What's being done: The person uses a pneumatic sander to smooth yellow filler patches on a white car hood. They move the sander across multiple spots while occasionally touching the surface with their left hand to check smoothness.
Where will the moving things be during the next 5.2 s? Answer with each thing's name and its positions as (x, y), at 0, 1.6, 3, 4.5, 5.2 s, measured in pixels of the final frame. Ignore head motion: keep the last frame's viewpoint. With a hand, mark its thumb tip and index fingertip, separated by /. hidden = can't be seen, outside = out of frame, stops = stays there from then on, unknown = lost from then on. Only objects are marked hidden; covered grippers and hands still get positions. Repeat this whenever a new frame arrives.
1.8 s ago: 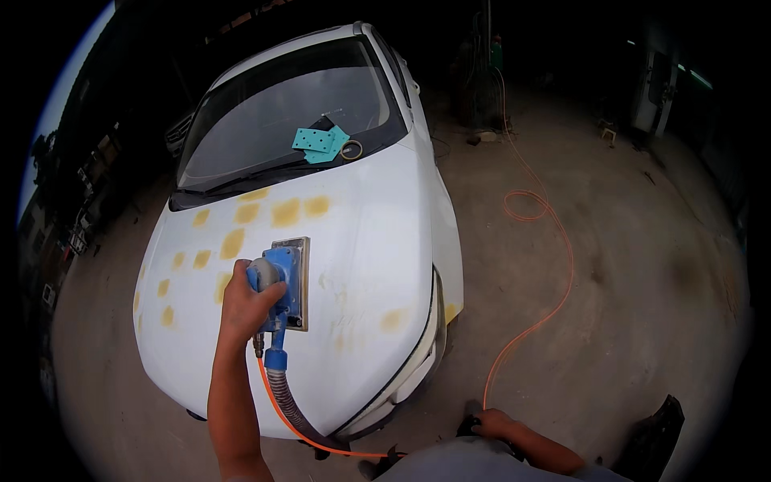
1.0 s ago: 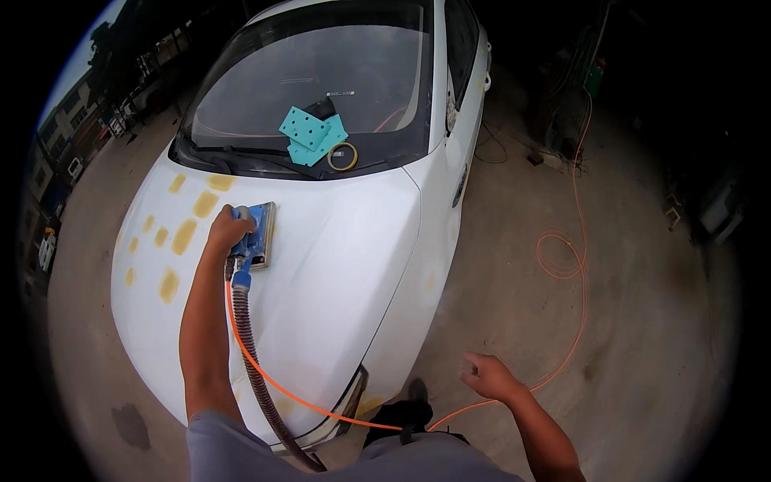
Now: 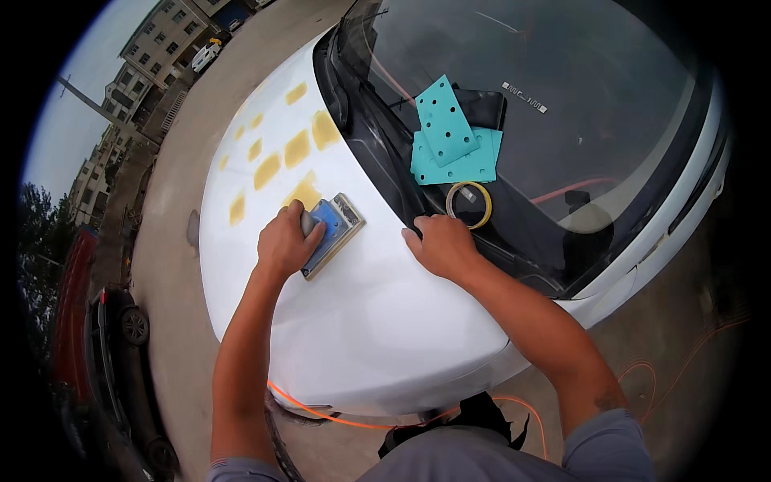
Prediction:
blue pneumatic sander: (328, 230) (325, 224) (317, 219) (308, 227) (308, 234)
orange air hose: (319, 415) (291, 412) (297, 409) (288, 398) (291, 389)
gray corrugated dust hose: (295, 416) (287, 417) (294, 414) (293, 384) (305, 382)
left hand: (321, 222)/(301, 216) (323, 223)/(304, 213) (312, 210)/(295, 202) (312, 209)/(284, 211) (313, 226)/(281, 217)
right hand: (405, 233)/(425, 237) (419, 218)/(429, 222) (417, 219)/(424, 221) stops

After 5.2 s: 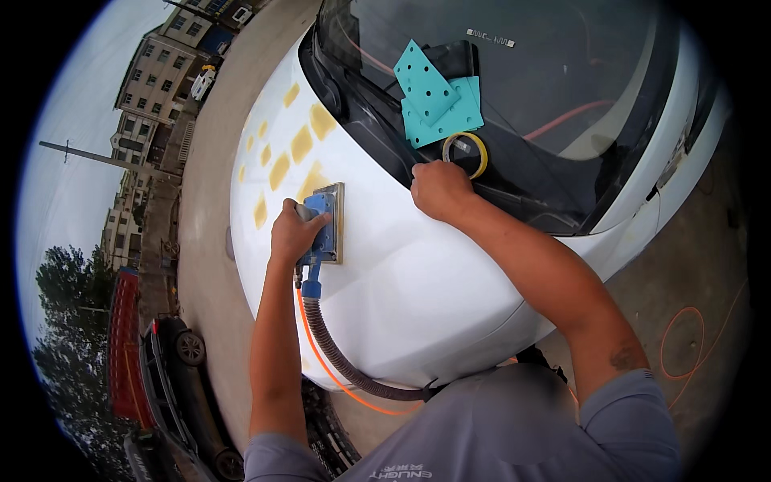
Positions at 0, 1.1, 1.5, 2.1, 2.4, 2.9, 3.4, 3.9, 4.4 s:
blue pneumatic sander: (322, 223) (305, 230) (305, 229) (331, 233) (310, 219) (311, 225) (308, 227) (317, 221) (322, 226)
orange air hose: (329, 372) (333, 379) (335, 381) (338, 388) (331, 381) (329, 385) (323, 380) (317, 369) (322, 375)
gray corrugated dust hose: (341, 364) (342, 371) (344, 372) (348, 372) (337, 373) (334, 377) (327, 373) (325, 366) (334, 370)
left hand: (324, 214)/(294, 213) (311, 219)/(285, 219) (312, 219)/(285, 220) (332, 228)/(304, 221) (317, 217)/(290, 211) (316, 224)/(289, 215) (312, 222)/(288, 216) (321, 219)/(296, 210) (323, 224)/(298, 215)

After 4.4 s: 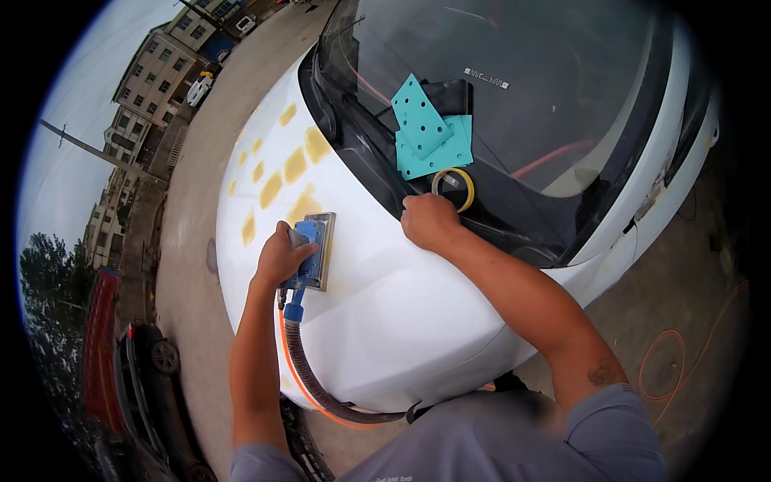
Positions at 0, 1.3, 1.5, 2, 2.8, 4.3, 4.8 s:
orange air hose: (305, 394) (319, 388) (319, 404) (312, 397) (284, 373) (304, 388) (308, 396)
gray corrugated dust hose: (317, 390) (332, 384) (335, 398) (329, 393) (305, 390) (320, 392) (323, 392)

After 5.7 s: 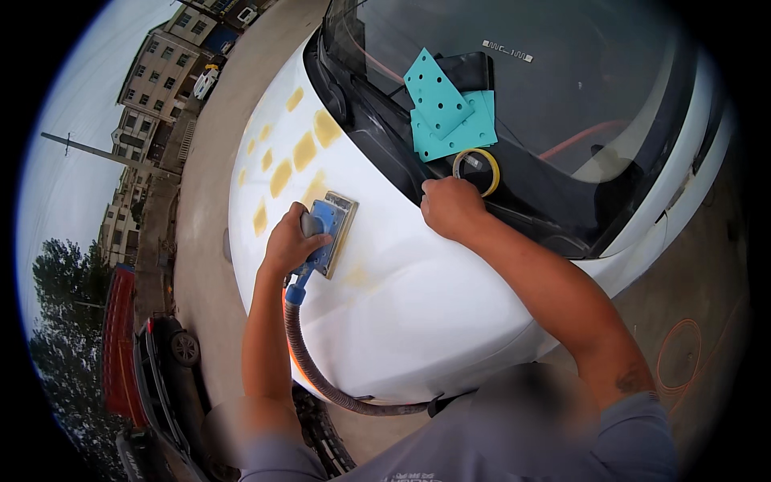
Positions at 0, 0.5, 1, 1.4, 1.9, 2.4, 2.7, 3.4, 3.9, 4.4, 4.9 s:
blue pneumatic sander: (326, 231) (321, 254) (322, 243) (334, 216) (308, 213) (321, 219) (313, 220) (323, 255) (324, 259) (323, 244) (322, 235)
orange air hose: (294, 360) (280, 356) (280, 350) (283, 291) (270, 290) (275, 311) (275, 322) (317, 392) (323, 400) (311, 381) (306, 371)
gray corrugated dust hose: (319, 381) (309, 388) (311, 390) (303, 376) (297, 374) (299, 373) (301, 377) (334, 393) (339, 395) (328, 386) (320, 378)
left hand: (329, 238)/(305, 216) (320, 269)/(302, 243) (322, 257)/(304, 231) (331, 228)/(315, 201) (309, 220)/(290, 199) (322, 227)/(304, 205) (315, 225)/(295, 204) (326, 259)/(302, 243) (328, 261)/(302, 249) (326, 250)/(301, 235) (326, 240)/(300, 222)

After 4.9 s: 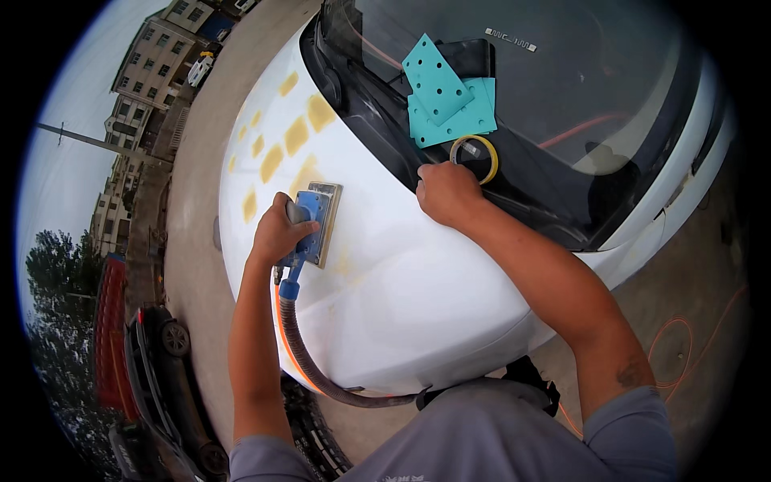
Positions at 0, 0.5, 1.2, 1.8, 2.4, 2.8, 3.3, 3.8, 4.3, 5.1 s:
blue pneumatic sander: (312, 223) (306, 217) (291, 186) (313, 182) (313, 190) (308, 191) (291, 189) (313, 187) (322, 155) (325, 157)
orange air hose: (295, 363) (285, 356) hidden hidden hidden (362, 411) (322, 307) (361, 300) (359, 278) (389, 287)
gray corrugated dust hose: (310, 370) (305, 369) (350, 410) (332, 397) (309, 381) (312, 354) (336, 320) (373, 315) (366, 285) (396, 306)
left hand: (316, 228)/(290, 210) (309, 221)/(286, 202) (286, 168)/(273, 168) (307, 172)/(294, 168) (302, 177)/(287, 175) (308, 176)/(285, 176) (299, 154)/(298, 161) (287, 161)/(303, 169) (376, 369)/(374, 347) (442, 415)/(457, 386)
right hand: (427, 186)/(430, 188) (425, 186)/(432, 187) (426, 186)/(430, 177) (432, 184)/(437, 177) (427, 187)/(434, 183) (428, 182)/(438, 183) (272, 204)/(290, 161) (292, 169)/(314, 140) (300, 160)/(320, 118) (310, 161)/(313, 117)

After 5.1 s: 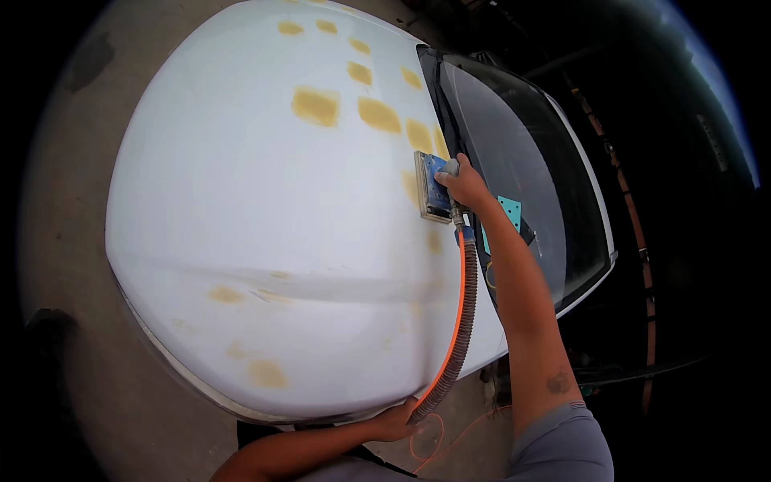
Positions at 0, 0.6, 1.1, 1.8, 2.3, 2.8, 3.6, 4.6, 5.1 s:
blue pneumatic sander: (437, 186) (429, 199) (440, 230) (442, 254) (454, 245) (453, 251) (442, 258) (433, 230) (432, 222)
orange air hose: (459, 317) (484, 343) (495, 357) (494, 375) (491, 368) (494, 372) (488, 378) (480, 364) (479, 353)
gray corrugated dust hose: (464, 331) (497, 354) (503, 365) (501, 383) (501, 376) (505, 379) (500, 384) (501, 369) (501, 358)
left hand: (421, 428)/(417, 407) (423, 447)/(431, 433) (416, 442)/(423, 431) (413, 453)/(418, 441) (410, 449)/(417, 438) (408, 447)/(416, 438) (408, 447)/(415, 440) (415, 444)/(423, 435) (417, 439)/(426, 428)
right hand: (437, 179)/(461, 160) (433, 194)/(455, 170) (442, 235)/(466, 204) (448, 260)/(465, 232) (456, 249)/(476, 223) (457, 254)/(476, 224) (449, 266)/(466, 232) (436, 230)/(458, 201) (437, 221)/(457, 192)

